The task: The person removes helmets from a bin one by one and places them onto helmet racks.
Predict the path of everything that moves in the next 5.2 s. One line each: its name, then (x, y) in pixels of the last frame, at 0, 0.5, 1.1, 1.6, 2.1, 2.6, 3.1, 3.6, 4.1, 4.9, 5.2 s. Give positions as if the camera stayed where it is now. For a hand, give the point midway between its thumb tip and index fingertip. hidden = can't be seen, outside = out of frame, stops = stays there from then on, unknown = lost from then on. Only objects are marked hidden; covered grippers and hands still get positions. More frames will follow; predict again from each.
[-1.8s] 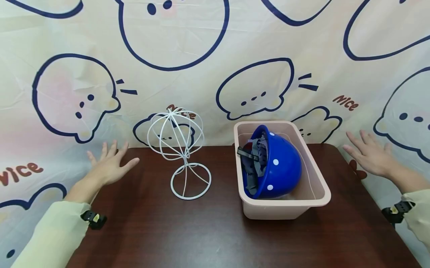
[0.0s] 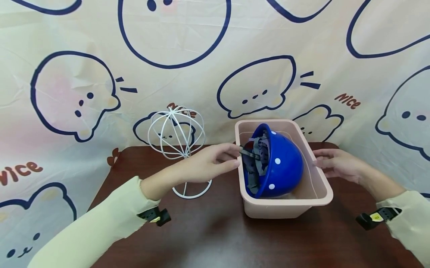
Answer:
blue hard hat: (277, 162) (277, 162) (278, 161) (279, 162) (277, 160) (280, 151) (278, 139) (281, 122) (283, 112) (265, 93) (239, 86)
left hand: (236, 158) (259, 152) (268, 164) (269, 165) (262, 153) (254, 140) (247, 128) (242, 120) (241, 116) (220, 115) (198, 114)
right hand: (306, 157) (306, 157) (306, 157) (306, 157) (306, 157) (307, 157) (307, 156) (310, 143) (301, 141) (294, 118) (275, 109)

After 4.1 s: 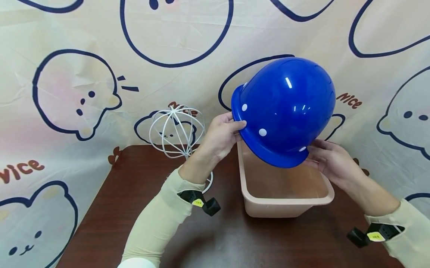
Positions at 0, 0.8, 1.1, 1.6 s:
blue hard hat: (284, 112) (267, 92) (242, 85) (200, 81)
left hand: (243, 115) (222, 114) (200, 113) (160, 110)
right hand: (303, 141) (296, 118) (277, 108) (240, 103)

